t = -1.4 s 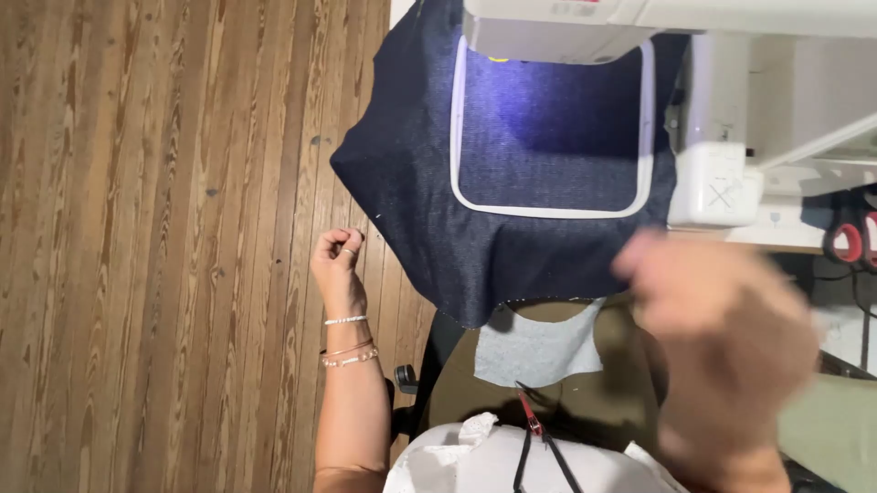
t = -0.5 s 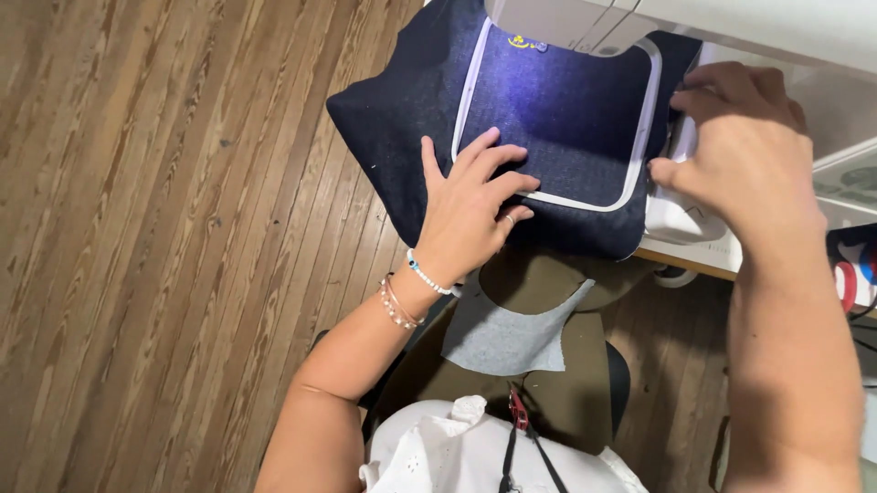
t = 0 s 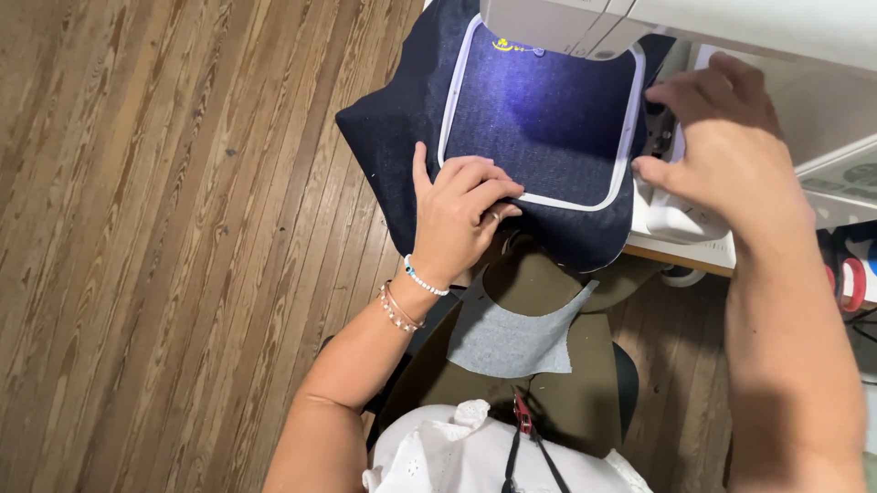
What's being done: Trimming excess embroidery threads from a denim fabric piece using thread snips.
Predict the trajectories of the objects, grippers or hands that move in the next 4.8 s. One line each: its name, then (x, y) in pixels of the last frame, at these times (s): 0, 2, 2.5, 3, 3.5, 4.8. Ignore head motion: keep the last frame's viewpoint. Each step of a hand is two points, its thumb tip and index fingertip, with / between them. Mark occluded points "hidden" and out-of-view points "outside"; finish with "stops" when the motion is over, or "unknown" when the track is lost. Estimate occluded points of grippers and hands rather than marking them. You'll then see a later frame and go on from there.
denim fabric in white embroidery hoop: (541, 107) (448, 127) (330, 101) (567, 47) (547, 135) (532, 142)
red-handled thread snips: (522, 411) (522, 411) (522, 411) (569, 258) (567, 76) (546, 76)
left hand: (521, 201)/(517, 197) (441, 67)/(425, 4) (287, 22)/(262, 29) outside (509, 52)/(497, 44) (534, 32)/(516, 44)
right hand: (642, 170)/(659, 100) (854, 244)/(855, 223) (648, 125)/(623, 124) (571, 226)/(537, 236) (567, 74)/(589, 91) (540, 81)/(565, 79)

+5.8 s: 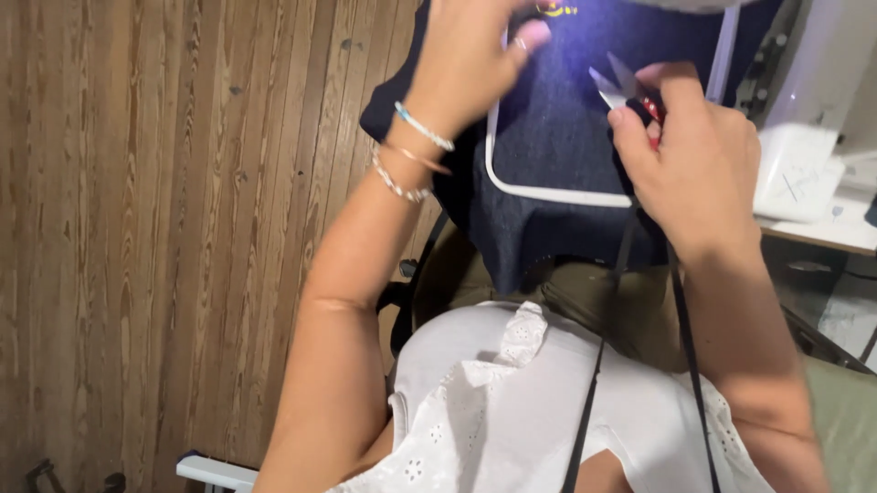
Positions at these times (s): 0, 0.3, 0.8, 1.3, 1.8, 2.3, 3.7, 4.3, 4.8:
denim fabric in white embroidery hoop: (589, 96) (587, 91) (575, 77) (581, 81) (574, 77) (579, 79) (570, 77) (583, 73) (586, 74)
red-handled thread snips: (639, 104) (613, 34) (612, 33) (615, 33) (602, 25) (609, 31) (591, 21) (619, 32) (613, 24)
left hand: (547, 34)/(546, 7) (541, 70)/(563, 32) (531, 61)/(573, 19) (532, 62)/(572, 25) (535, 60)/(568, 27) (539, 57)/(569, 29) (540, 57)/(564, 32) stops
right hand: (624, 111)/(647, 82) (599, 59)/(636, 53) (597, 60)/(630, 56) (603, 63)/(630, 24) (599, 55)/(625, 27) (603, 63)/(623, 22) (590, 54)/(611, 24) (611, 62)/(634, 36) (604, 59)/(634, 46)

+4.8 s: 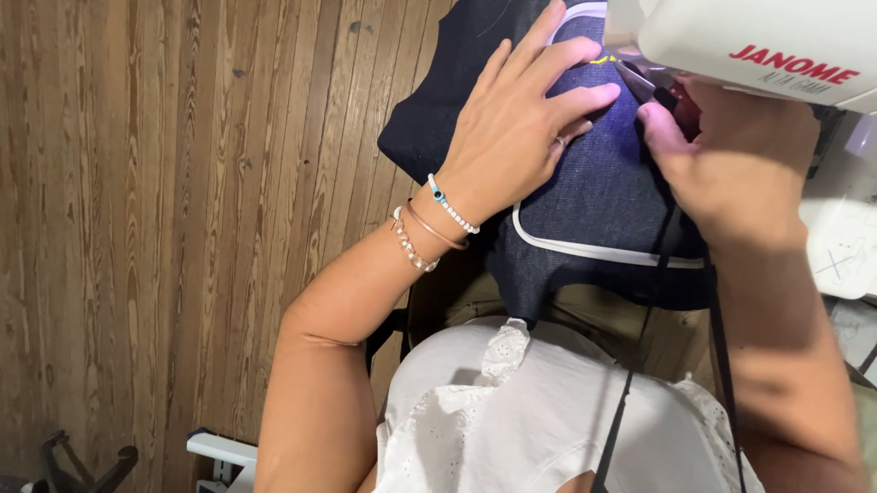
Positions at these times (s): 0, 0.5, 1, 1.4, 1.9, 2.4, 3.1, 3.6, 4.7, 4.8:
denim fabric in white embroidery hoop: (630, 140) (631, 138) (629, 134) (622, 132) (615, 136) (616, 141) (611, 133) (607, 129) (630, 139) (630, 139)
red-handled thread snips: (666, 96) (664, 94) (662, 94) (658, 88) (644, 83) (640, 64) (649, 80) (649, 82) (697, 126) (695, 118)
left hand: (574, 119)/(608, 102) (576, 117)/(607, 98) (577, 116)/(608, 97) (571, 108)/(603, 93) (572, 105)/(601, 93) (571, 106)/(602, 100) (564, 92)/(587, 76) (562, 92)/(584, 77) (522, 111)/(532, 24) (515, 108)/(534, 35)
right hand: (646, 113)/(679, 101) (654, 103)/(673, 76) (653, 99)/(665, 73) (643, 95)/(667, 73) (627, 94)/(642, 89) (636, 62)/(672, 50) (635, 87)/(661, 65) (634, 80)/(661, 93) (672, 128)/(697, 79) (670, 124)/(699, 71)

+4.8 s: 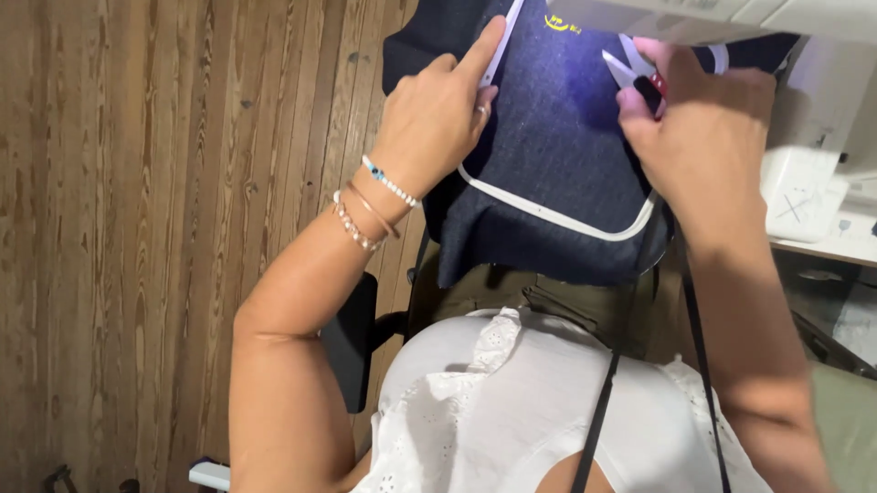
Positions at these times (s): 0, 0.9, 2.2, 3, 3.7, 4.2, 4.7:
denim fabric in white embroidery hoop: (592, 110) (595, 110) (598, 98) (581, 120) (550, 149) stops
red-handled thread snips: (648, 88) (659, 105) (654, 137) (600, 201) (631, 124) (617, 109) (616, 111)
left hand: (488, 90)/(498, 22) (487, 38)/(444, 67) (531, 15)/outside (469, 140)/(505, 65) (460, 106)/(530, 52) (546, 134)/(552, 78) (544, 137)/(556, 82)
right hand: (627, 95)/(647, 45) (637, 108)/(648, 64) (631, 143)/(641, 98) (582, 212)/(584, 165) (618, 137)/(619, 83) (611, 124)/(609, 70) (607, 122)/(606, 70)

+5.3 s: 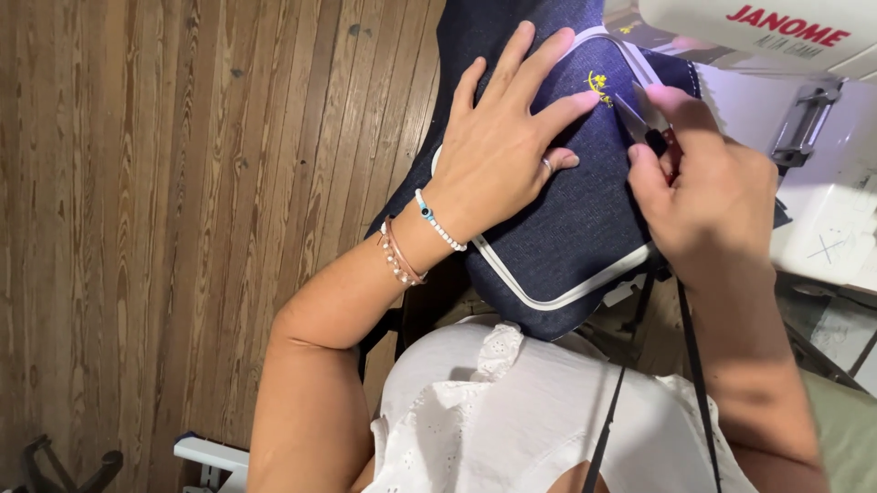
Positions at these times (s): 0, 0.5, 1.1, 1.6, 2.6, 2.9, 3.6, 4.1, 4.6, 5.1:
red-handled thread snips: (656, 137) (639, 132) (646, 133) (632, 131) (653, 144) (654, 144) (655, 140) (635, 124) (633, 144) (640, 137)
left hand: (568, 160)/(588, 104) (566, 157)/(595, 74) (561, 153)/(573, 127) (559, 150)/(570, 131) (561, 151)/(600, 117) (560, 152)/(599, 118) (559, 152)/(600, 119) (560, 151)/(601, 119) (563, 153)/(572, 118) (563, 151)/(585, 118)
right hand: (642, 147)/(652, 93) (624, 144)/(627, 94) (636, 147)/(640, 89) (624, 147)/(644, 97) (643, 154)/(651, 97) (643, 157)/(645, 99) (640, 153)/(648, 97) (634, 143)/(646, 96) (629, 160)/(619, 117) (634, 151)/(644, 103)

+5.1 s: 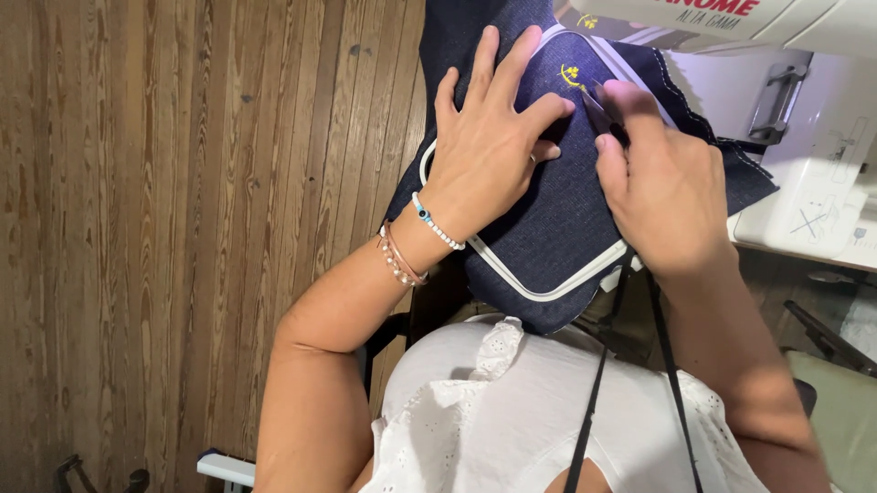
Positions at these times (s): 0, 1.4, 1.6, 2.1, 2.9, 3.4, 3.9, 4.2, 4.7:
right hand: (608, 139)/(613, 93) (611, 128)/(626, 80) (612, 140)/(616, 92) (610, 137)/(616, 88) (614, 136)/(612, 89) (608, 133)/(610, 87) (612, 135)/(613, 88) (610, 132)/(610, 87) (616, 141)/(615, 93)

